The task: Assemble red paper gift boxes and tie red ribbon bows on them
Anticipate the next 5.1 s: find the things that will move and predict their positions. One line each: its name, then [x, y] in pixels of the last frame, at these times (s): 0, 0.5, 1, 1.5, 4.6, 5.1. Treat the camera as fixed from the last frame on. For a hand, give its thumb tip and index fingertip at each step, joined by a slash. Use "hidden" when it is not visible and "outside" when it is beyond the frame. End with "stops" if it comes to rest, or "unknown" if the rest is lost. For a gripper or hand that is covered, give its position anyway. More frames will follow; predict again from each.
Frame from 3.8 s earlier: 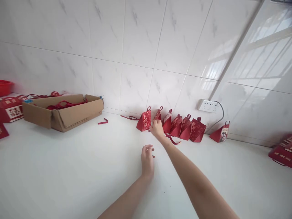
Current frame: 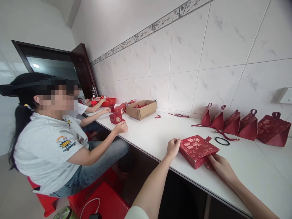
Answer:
red gift box with gold characters and floral print: [198, 150] [199, 150] [198, 146] [198, 144] [186, 105] [186, 105]
left hand: [180, 139]/[176, 145] [181, 139]/[177, 145] [179, 140]/[178, 146] [182, 141]/[182, 149] [167, 133]/[167, 139] [179, 140]/[176, 144]

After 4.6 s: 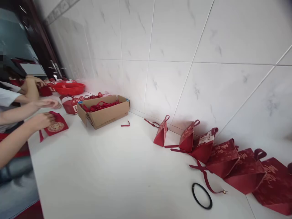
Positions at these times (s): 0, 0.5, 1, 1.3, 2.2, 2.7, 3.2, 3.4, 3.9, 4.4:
left hand: [94, 203]/[101, 204] outside outside [101, 211]/[118, 202] [150, 162]/[145, 169] [155, 188]/[154, 185] [154, 189]/[153, 187] [143, 163]/[143, 167] [130, 155]/[146, 155] [140, 177]/[144, 175]

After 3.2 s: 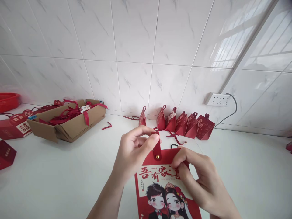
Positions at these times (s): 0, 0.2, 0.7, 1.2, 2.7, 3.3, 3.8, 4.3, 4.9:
red gift box with cartoon wedding couple: [165, 189] [159, 187] [161, 192] [154, 192] [176, 184] [177, 185] [174, 183] [169, 167] [169, 172]
left hand: [160, 134]/[157, 139] [151, 127]/[148, 133] [141, 128]/[147, 129] [151, 135]/[149, 140] [174, 148]/[173, 155] [173, 145]/[173, 157] [172, 142]/[170, 153] [160, 130]/[157, 140] [152, 127]/[157, 130]
right hand: [179, 162]/[179, 172] [173, 162]/[170, 166] [168, 159]/[162, 141] [158, 149]/[146, 147] [178, 159]/[179, 161] [179, 155]/[179, 159] [176, 152]/[179, 156] [176, 153]/[175, 131] [176, 157]/[168, 145]

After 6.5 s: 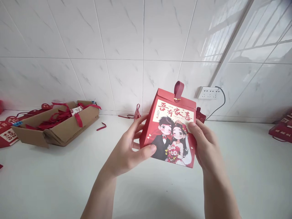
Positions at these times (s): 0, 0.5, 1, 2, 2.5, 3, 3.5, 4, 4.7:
red gift box with cartoon wedding couple: [170, 130] [172, 135] [167, 130] [171, 125] [168, 129] [179, 144] [163, 136] [174, 167] [165, 170]
left hand: [158, 145]/[152, 115] [176, 184]/[170, 129] [163, 158]/[155, 129] [145, 120]/[148, 120] [141, 123]/[139, 128] [155, 134]/[158, 129] [138, 119]/[145, 115] [163, 144]/[162, 131] [158, 131]/[155, 143]
right hand: [188, 121]/[179, 117] [183, 122]/[172, 117] [182, 124]/[171, 124] [194, 147]/[192, 148] [199, 143]/[212, 132] [202, 127]/[208, 136] [203, 125]/[197, 131] [170, 139]/[176, 135] [168, 138]/[169, 129]

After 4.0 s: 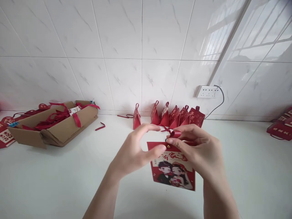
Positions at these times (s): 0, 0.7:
red gift box with cartoon wedding couple: [172, 166] [163, 169]
left hand: [162, 143]/[161, 130] [157, 130]/[154, 142]
right hand: [168, 137]/[175, 133] [167, 136]/[168, 128]

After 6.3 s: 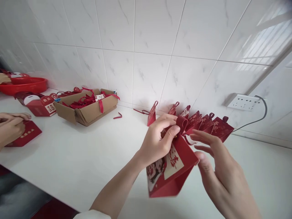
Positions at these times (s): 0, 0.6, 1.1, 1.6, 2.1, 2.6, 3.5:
red gift box with cartoon wedding couple: [169, 167] [180, 173] [175, 183] [182, 192] [192, 191] [172, 158] [178, 166]
left hand: [185, 125]/[183, 135] [181, 130]/[185, 135] [177, 136]/[179, 138] [180, 137]/[179, 142] [183, 159]/[193, 151] [167, 129]/[162, 129] [179, 132]/[170, 143]
right hand: [195, 151]/[191, 135] [189, 159]/[190, 144] [184, 158]/[177, 157] [185, 157]/[183, 166] [191, 148]/[189, 136] unknown

